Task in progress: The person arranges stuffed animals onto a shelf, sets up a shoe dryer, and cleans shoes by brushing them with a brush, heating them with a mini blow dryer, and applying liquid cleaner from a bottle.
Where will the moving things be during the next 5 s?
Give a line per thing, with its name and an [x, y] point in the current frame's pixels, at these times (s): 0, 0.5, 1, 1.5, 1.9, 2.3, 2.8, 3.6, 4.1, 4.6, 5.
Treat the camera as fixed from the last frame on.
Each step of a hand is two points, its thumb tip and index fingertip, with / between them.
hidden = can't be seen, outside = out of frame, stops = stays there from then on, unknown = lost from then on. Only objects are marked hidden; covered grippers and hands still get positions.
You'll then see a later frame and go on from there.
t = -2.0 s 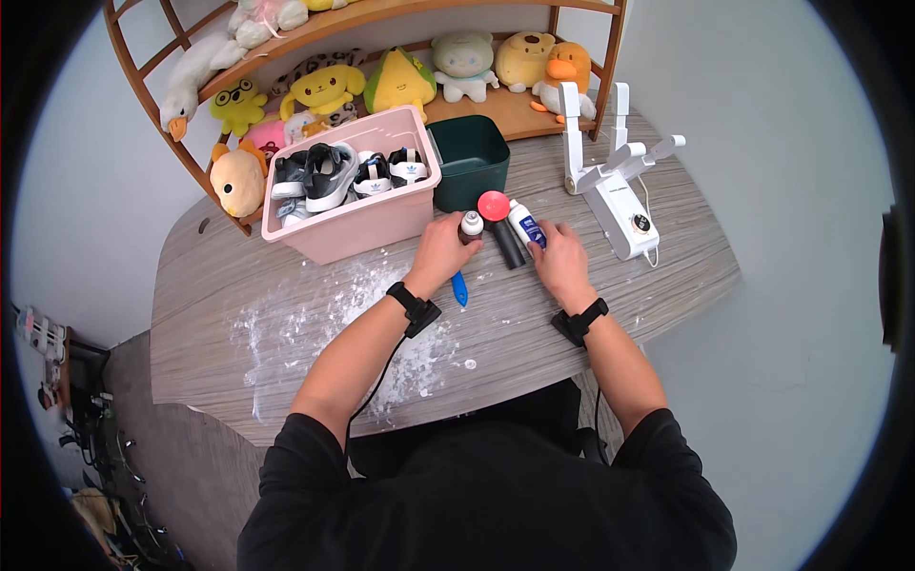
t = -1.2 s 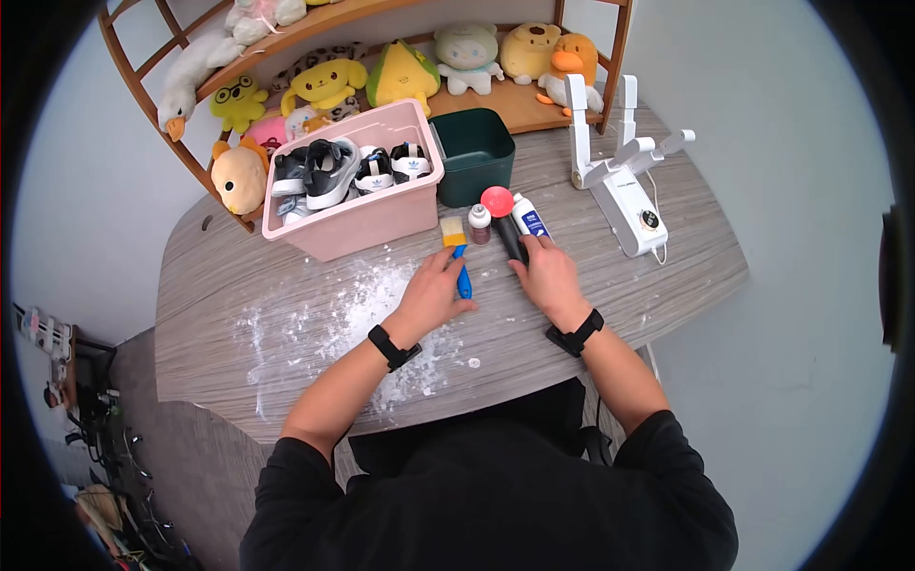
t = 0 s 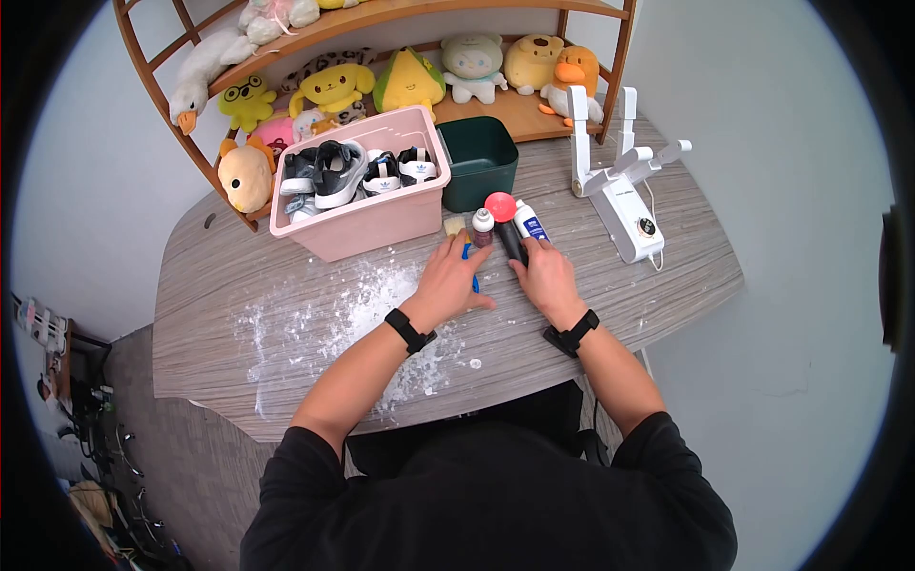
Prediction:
gray and black sneaker: [299, 173] [299, 173] [299, 173] [299, 173] [299, 173] [299, 173] [299, 173] [299, 173] [276, 170] [241, 166] [311, 292]
gray and black sneaker: [339, 173] [339, 173] [339, 173] [339, 173] [339, 173] [339, 173] [339, 173] [339, 173] [342, 169] [284, 162] [350, 294]
left hand: [490, 306]/[488, 248] [496, 297]/[495, 237] [494, 296]/[493, 239] [491, 296]/[488, 248] [486, 301]/[484, 252] [479, 318]/[475, 264] [474, 326]/[470, 275] [379, 345]/[370, 301] [330, 207]/[320, 175] [268, 245]/[242, 209] [365, 348]/[339, 326]
right hand: [514, 264]/[527, 246] [514, 262]/[526, 247] [515, 261]/[527, 250] [515, 261]/[528, 250] [515, 261]/[526, 250] [514, 262]/[524, 246] [512, 283]/[519, 259] [507, 362]/[506, 330] [509, 360]/[511, 332] [508, 358]/[510, 330] [407, 183]/[406, 162]

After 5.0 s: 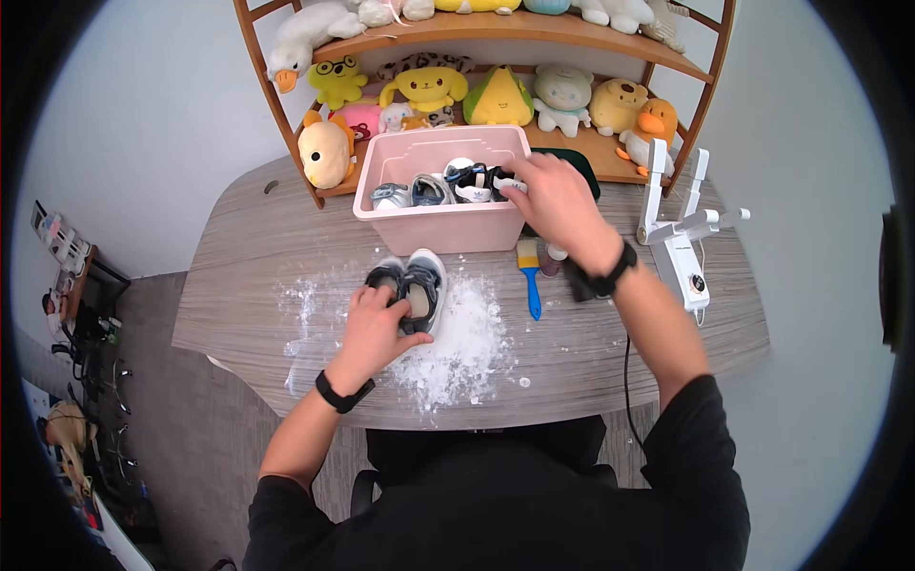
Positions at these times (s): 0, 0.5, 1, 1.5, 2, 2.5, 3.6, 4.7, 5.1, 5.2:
gray and black sneaker: [383, 281] [377, 283] [377, 284] [402, 298] stops
gray and black sneaker: [422, 291] [419, 294] [418, 297] [426, 327] [408, 332] stops
black strap shoe with white toe: [470, 181] [464, 180] [428, 196] [485, 365] [486, 363] [473, 347] [482, 373] [476, 352] stops
black strap shoe with white toe: [506, 183] [505, 188] [494, 185] [530, 351] [530, 356] [517, 352] [522, 345] [527, 343] [534, 374] [533, 375]
black insole: hidden hidden hidden hidden hidden hidden [488, 367] [485, 280] stops
left hand: [426, 347]/[405, 320] [426, 348]/[406, 321] [424, 349]/[405, 324] [402, 376]/[397, 347] [373, 370]/[372, 348] [481, 396]/[486, 390] [489, 368]/[490, 365] [525, 383]/[524, 380] [529, 374]/[530, 371] [543, 359]/[544, 360]
right hand: [510, 200]/[512, 179] [473, 176]/[487, 174] [482, 277]/[495, 235] [514, 409]/[515, 385] [531, 407]/[535, 392] [520, 405]/[523, 389] [499, 406]/[507, 384] [526, 399]/[550, 364] stops

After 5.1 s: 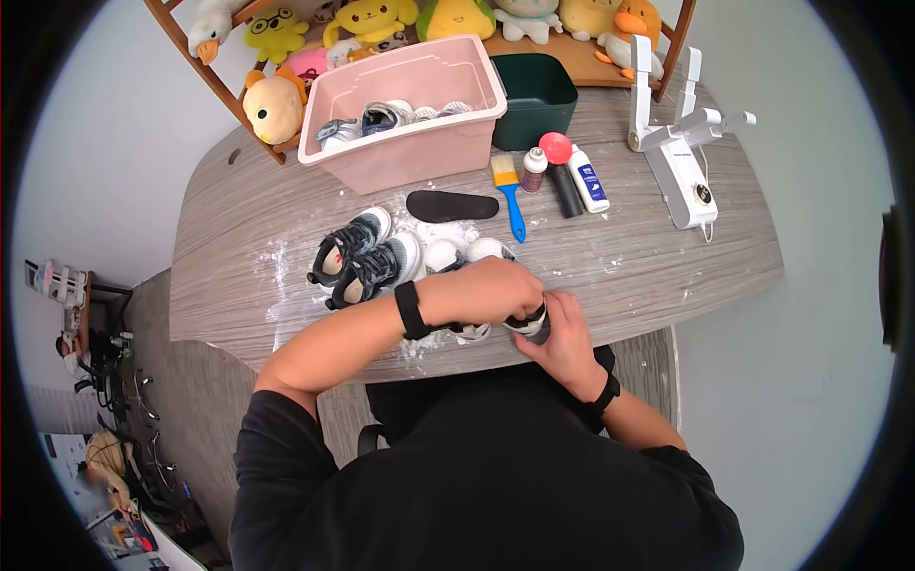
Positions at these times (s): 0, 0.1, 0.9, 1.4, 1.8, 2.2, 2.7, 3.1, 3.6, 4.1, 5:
gray and black sneaker: [375, 271] [375, 271] [375, 271] [362, 275] [367, 274] [374, 267] [371, 267] [374, 267] [373, 277] [377, 282] [383, 315]
black strap shoe with white toe: [523, 305] [522, 307] [511, 278] stops
black insole: hidden [530, 304] [452, 203] stops
left hand: [516, 306]/[518, 303] [527, 289]/[530, 289] [351, 244]/[351, 227] [336, 266]/[329, 259] [331, 273]/[329, 265] [353, 289]/[351, 281] [357, 297]/[350, 286] [361, 283]/[353, 279] [365, 278]/[359, 285] [374, 290]/[365, 287] [329, 279]/[334, 282]
right hand: [519, 334]/[539, 297] [520, 335]/[539, 298] [521, 342]/[547, 286] [383, 332]/[362, 293] [399, 331]/[377, 293] [408, 330]/[398, 303] [404, 309]/[383, 271] [407, 309]/[385, 268] [409, 312]/[384, 257] [410, 300]/[393, 259] [386, 336]/[388, 269]

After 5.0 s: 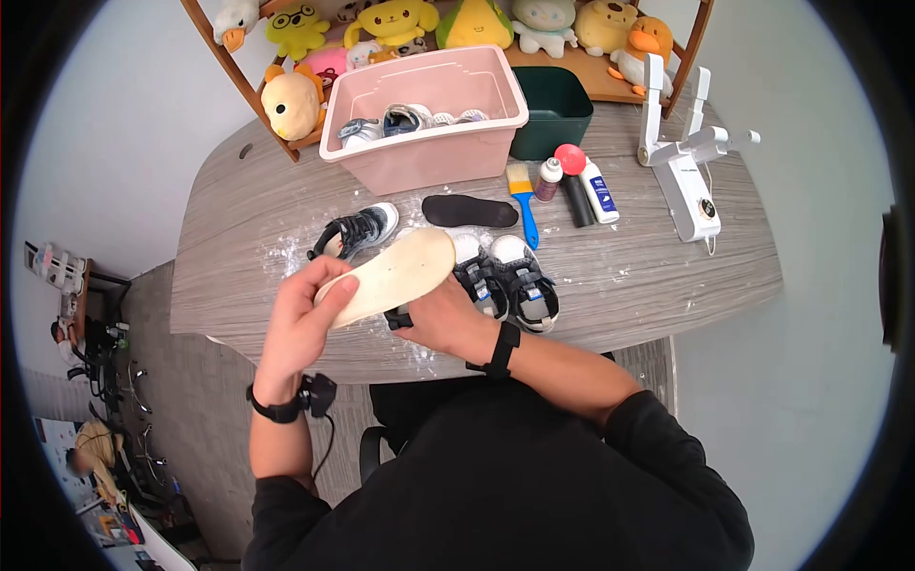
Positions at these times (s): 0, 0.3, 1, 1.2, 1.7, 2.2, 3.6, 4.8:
gray and black sneaker: [356, 233] [356, 233] [359, 228] [355, 226] [347, 229] [352, 256] [330, 279] [349, 286]
gray and black sneaker: [402, 313] [400, 283] [394, 279] [398, 277] [399, 278] [403, 269] stops
cream insole: [389, 276] [460, 202] [465, 214] stops
left hand: [353, 273]/[356, 277] [433, 199]/[430, 192] [333, 240]/[330, 241] [333, 241]/[329, 244] [325, 244]/[320, 240] [338, 278]/[334, 277] [323, 300]/[318, 299] [281, 302]/[284, 293]
right hand: [398, 336]/[404, 270] [400, 332]/[414, 262] [402, 332]/[414, 263] [402, 331]/[414, 263] [401, 332]/[413, 263] [361, 320]/[369, 242] [370, 326]/[335, 277] [365, 321]/[356, 288]

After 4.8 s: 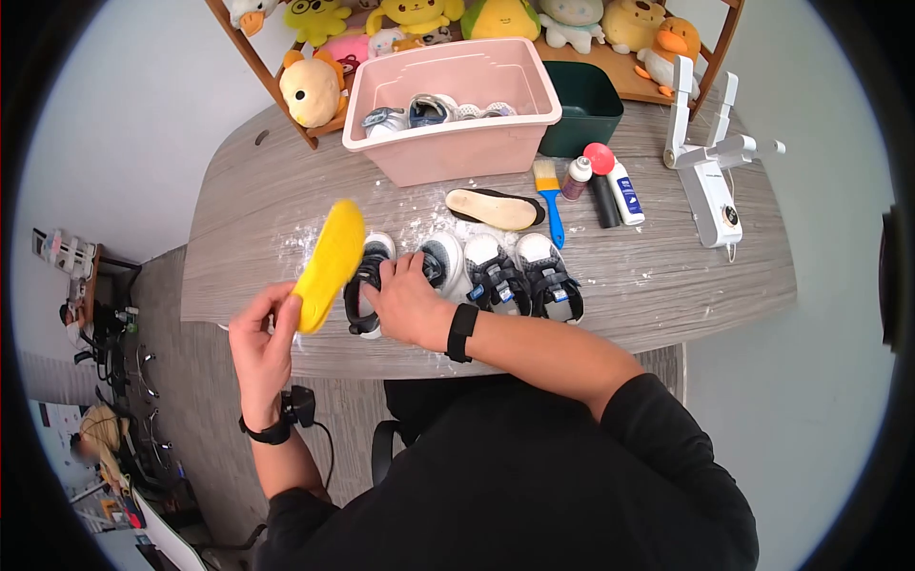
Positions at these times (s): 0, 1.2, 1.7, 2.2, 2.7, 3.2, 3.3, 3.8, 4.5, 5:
blue-handled brush: [550, 200] [550, 200] [550, 200] [550, 200] [550, 200] [550, 200] [550, 200] [550, 200] [551, 209] [579, 268]
gray and black sneaker: [369, 280] [377, 284] [377, 284] [377, 284] [365, 276] [351, 242] [347, 237] [344, 234] [343, 246] [343, 246]
gray and black sneaker: [433, 267] [433, 267] [433, 267] [433, 267] [415, 285] [391, 241] [385, 232] stops
black strap shoe with white toe: [495, 278] [495, 278] [495, 278] [495, 278] [495, 278] [471, 269] [464, 265] [451, 225] [447, 221] [460, 241]
black strap shoe with white toe: [550, 281] [551, 289] [549, 284] [549, 285] [545, 280] [524, 260] [517, 251] [501, 211] [501, 222] [486, 280]
black insole: [503, 196] [523, 208] [554, 57] [473, 77] stops
cream insole: [492, 210] [500, 221] [512, 69] hidden hidden hidden hidden hidden hidden hidden
yellow and beige insole with red logo: [329, 264] [500, 215] [507, 69] [478, 96] stops
left hand: [301, 297]/[304, 288] [471, 223]/[489, 196] [476, 90]/[496, 39] [416, 279]/[403, 248] [392, 339]/[396, 307] [390, 295]/[379, 273] [387, 283]/[373, 262] [382, 276]/[369, 257] [478, 287]/[480, 247] [437, 312]/[443, 289]
right hand: [384, 316]/[376, 282] [568, 338]/[574, 319] [563, 333]/[568, 316] [562, 334]/[570, 299] [541, 336]/[538, 312] [499, 319]/[491, 301] [493, 310]/[487, 293] [486, 261]/[483, 251] [561, 250]/[564, 230] [593, 285]/[595, 268]

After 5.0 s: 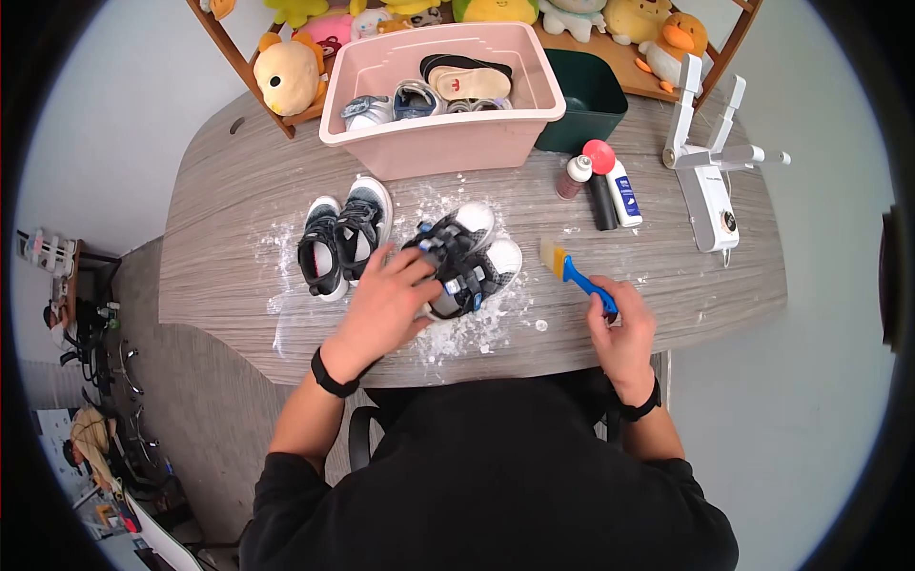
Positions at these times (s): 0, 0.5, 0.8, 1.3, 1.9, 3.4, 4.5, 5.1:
blue-handled brush: [576, 277] [577, 291] [572, 278] [532, 280] [577, 317] [568, 289] [613, 269] [582, 251]
black strap shoe with white toe: [448, 243] [447, 193] stops
black strap shoe with white toe: [475, 283] [458, 249] [450, 246] [495, 311] [497, 297] [475, 255] [477, 281] [479, 267]
left hand: [423, 320]/[431, 297] [429, 295]/[430, 282] [427, 293]/[424, 282] [452, 340]/[456, 329] [454, 329]/[456, 322] [453, 311]/[456, 302] [451, 324]/[445, 321] [431, 278]/[441, 296]
right hand: [591, 297]/[595, 279] [577, 291]/[580, 285] [583, 273]/[577, 273] [569, 258]/[545, 269] [581, 290]/[574, 299] [588, 288]/[576, 282] [644, 254]/[623, 262] [600, 266]/[590, 253]

